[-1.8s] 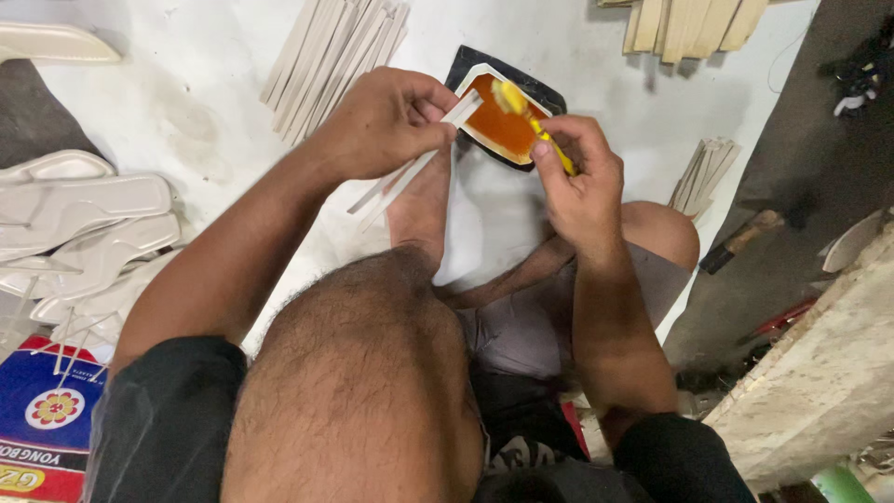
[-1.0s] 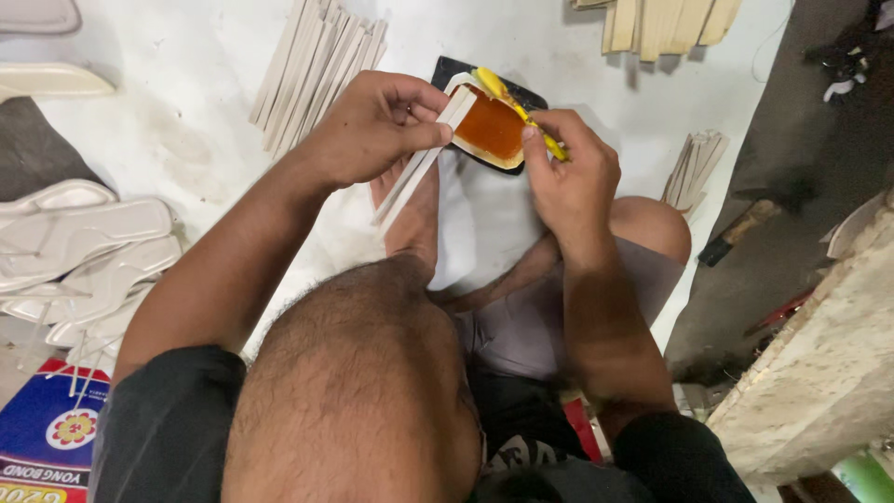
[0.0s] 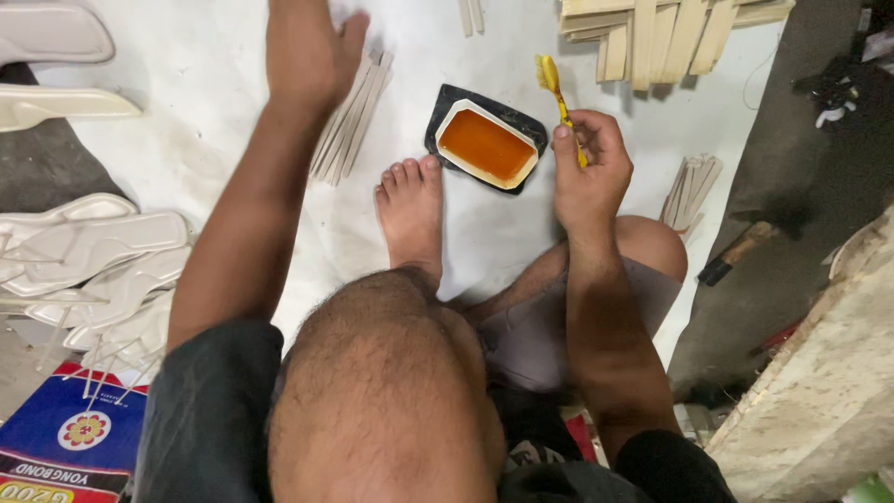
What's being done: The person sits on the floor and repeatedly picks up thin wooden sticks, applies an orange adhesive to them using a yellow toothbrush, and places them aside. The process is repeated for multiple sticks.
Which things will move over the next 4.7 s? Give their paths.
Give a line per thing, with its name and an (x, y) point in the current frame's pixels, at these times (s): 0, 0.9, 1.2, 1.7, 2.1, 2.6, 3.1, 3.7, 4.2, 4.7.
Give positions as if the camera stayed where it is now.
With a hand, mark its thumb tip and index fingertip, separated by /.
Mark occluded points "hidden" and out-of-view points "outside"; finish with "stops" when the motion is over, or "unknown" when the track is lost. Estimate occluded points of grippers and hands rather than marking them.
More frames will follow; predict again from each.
yellow toothbrush: (562, 109) (513, 137) (520, 137) (548, 127) (547, 128) (558, 126) (553, 126) (512, 159) (529, 191) (528, 185)
pair of thin white sticks: hidden (374, 202) (438, 209) (453, 206) (450, 206) (460, 204) (453, 199) (417, 180) (426, 201) (428, 203)
single thin white stick: hidden (377, 176) (410, 205) (325, 142) stops
left hand: (351, 40)/(326, 4) (412, 157)/(406, 125) (432, 187)/(428, 161) (470, 194)/(467, 177) (470, 189)/(469, 175) (468, 175)/(472, 175) (474, 177)/(473, 169) (434, 151)/(428, 131) (451, 182)/(459, 165) (453, 184)/(461, 168)
right hand: (560, 128)/(568, 118) (482, 171)/(485, 150) (480, 176)/(480, 176) (499, 169)/(496, 171) (497, 165)/(496, 162) (501, 166)/(508, 158) (499, 162)/(499, 159) (537, 181)/(531, 162) (536, 205)/(537, 191) (537, 197)/(537, 181)

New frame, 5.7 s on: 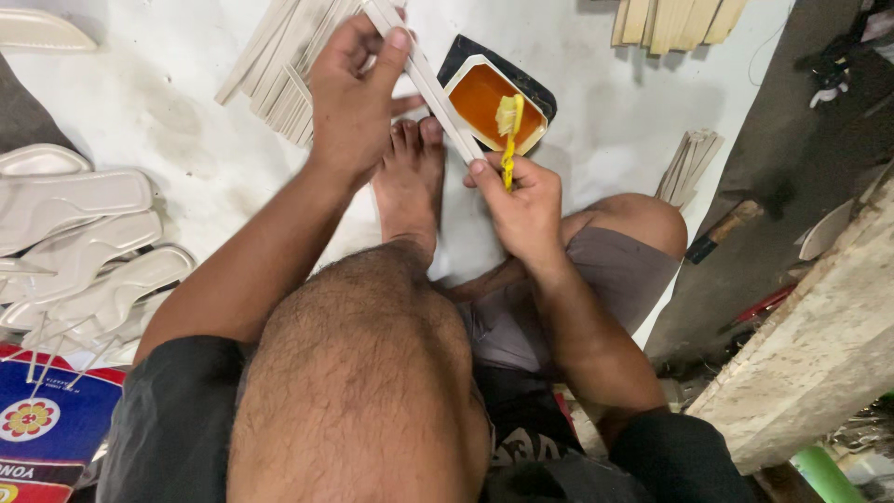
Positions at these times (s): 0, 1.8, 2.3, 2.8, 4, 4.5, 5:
yellow toothbrush: (511, 142) (569, 73) (564, 72) (563, 73) (511, 101) (525, 93) (553, 78)
pair of thin white sticks: (423, 81) hidden outside outside outside hidden hidden
pair of thin white sticks: hidden hidden hidden hidden (424, 171) (442, 173) (444, 173)
right hand: (479, 165)/(475, 165) (577, 93)/(580, 70) (571, 93)/(576, 68) (572, 94)/(576, 69) (472, 149)/(474, 131) (479, 141)/(478, 137) (494, 131)/(492, 115)

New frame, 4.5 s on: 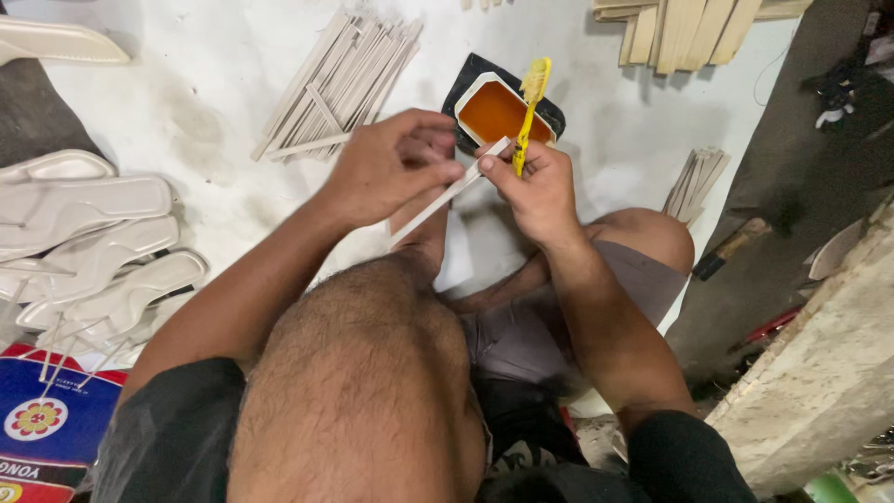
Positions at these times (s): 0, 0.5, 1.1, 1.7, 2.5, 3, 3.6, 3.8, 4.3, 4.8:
yellow toothbrush: (529, 117) (555, 104) (563, 102) (560, 100) (565, 115) (568, 174) (560, 160) (545, 144) (546, 164) (504, 171)
pair of thin white sticks: (448, 191) (450, 191) (451, 193) (452, 191) (466, 165) (452, 147) (462, 175) (457, 170) (410, 190) (425, 211)
left hand: (455, 174)/(442, 135) (467, 176)/(466, 163) (466, 176)/(465, 164) (470, 177)/(469, 164) (469, 175)/(468, 160) (466, 173)/(475, 167) (476, 189)/(478, 173) (473, 183)/(470, 169) (438, 167)/(432, 154) (464, 189)/(467, 175)
right hand: (485, 162)/(484, 158) (499, 153)/(498, 137) (505, 150)/(502, 133) (511, 151)/(502, 137) (504, 159)/(502, 146) (494, 193)/(501, 181) (493, 185)/(499, 171) (496, 180)/(506, 148) (564, 190)/(564, 174) (520, 195)/(523, 172)

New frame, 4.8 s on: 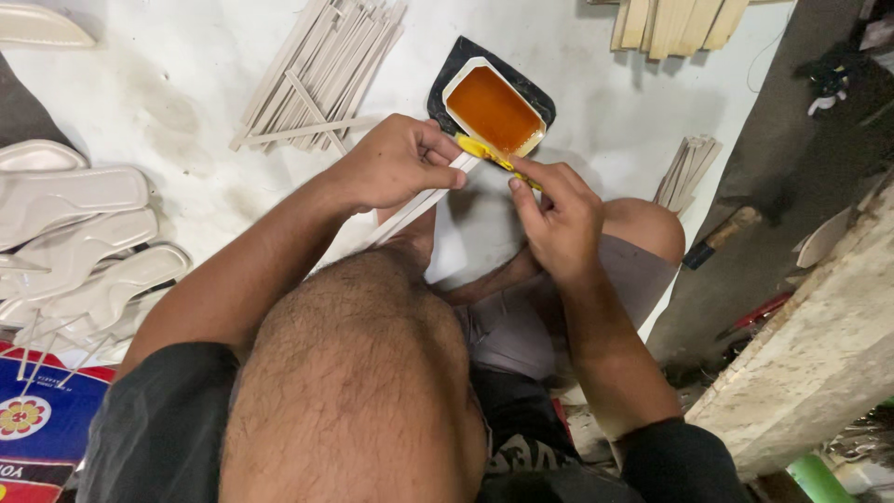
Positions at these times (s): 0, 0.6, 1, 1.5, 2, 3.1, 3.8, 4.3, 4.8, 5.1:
yellow toothbrush: (500, 161) (527, 158) (498, 149) (527, 144) (532, 120) (525, 94) (550, 79) (545, 85) (538, 141) (542, 178)
pair of thin white sticks: (419, 203) (439, 146) (415, 84) (433, 138) (463, 141) (397, 98) (402, 32) outside stops
left hand: (460, 179)/(462, 165) (459, 110)/(460, 94) (389, 27)/(385, 25) (485, 174)/(505, 150) (468, 154)/(467, 135) (426, 42)/(420, 21) unknown
right hand: (517, 186)/(519, 161) (488, 189)/(488, 172) (467, 181)/(459, 182) (506, 169)/(511, 169) (504, 152)/(520, 118) (537, 112)/(540, 91) (559, 100)/(565, 76) (553, 111)/(557, 89) (554, 168)/(553, 150) (552, 204)/(550, 188)

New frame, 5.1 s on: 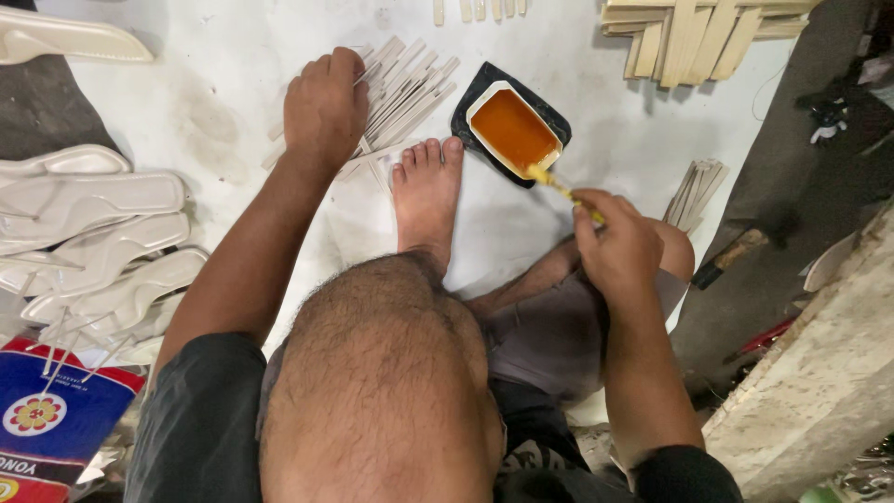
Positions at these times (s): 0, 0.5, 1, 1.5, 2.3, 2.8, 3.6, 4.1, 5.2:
yellow toothbrush: (564, 193) (541, 169) (574, 129) (598, 122) (602, 122) (548, 127) (547, 136) (505, 159) (542, 149)
pair of thin white sticks: hidden hidden (433, 94) (460, 192) (462, 192) (442, 174) (450, 184) (434, 87) (429, 175)
left hand: (364, 85)/(358, 70) (343, 58)/(345, 45) (441, 103)/(442, 81) (492, 174)/(492, 152) (496, 173)/(492, 154) (477, 151)/(476, 132) (478, 158)/(483, 141) (426, 42)/(427, 36) (474, 152)/(475, 139)
right hand: (573, 218)/(571, 203) (548, 183)/(550, 165) (515, 159)/(526, 133) (518, 155)/(521, 144) (519, 155)/(524, 143) (550, 151)/(562, 129) (557, 157)/(560, 141) (486, 185)/(479, 189) (547, 165)/(554, 145)

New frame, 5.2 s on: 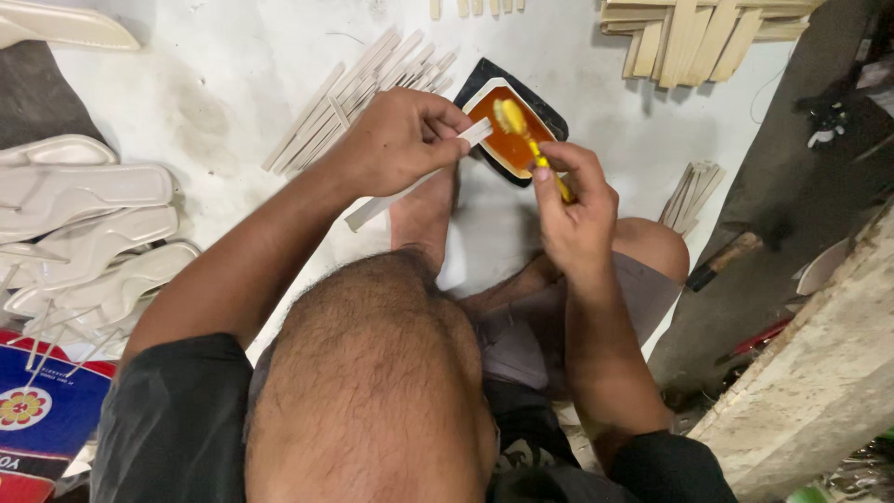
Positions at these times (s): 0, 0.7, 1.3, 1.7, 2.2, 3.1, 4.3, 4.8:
yellow toothbrush: (534, 148) (519, 155) (589, 109) (585, 104) (576, 109) (585, 126) (594, 131) (585, 145)
pair of thin white sticks: hidden hidden hidden hidden hidden (402, 76) (453, 199) (446, 215)
right hand: (539, 165)/(546, 144) (537, 171)/(540, 154) (590, 131)/(598, 114) (587, 127)/(598, 109) (578, 129)/(586, 111) (543, 146)/(554, 122) (521, 164)/(523, 153) (513, 193)/(515, 179)

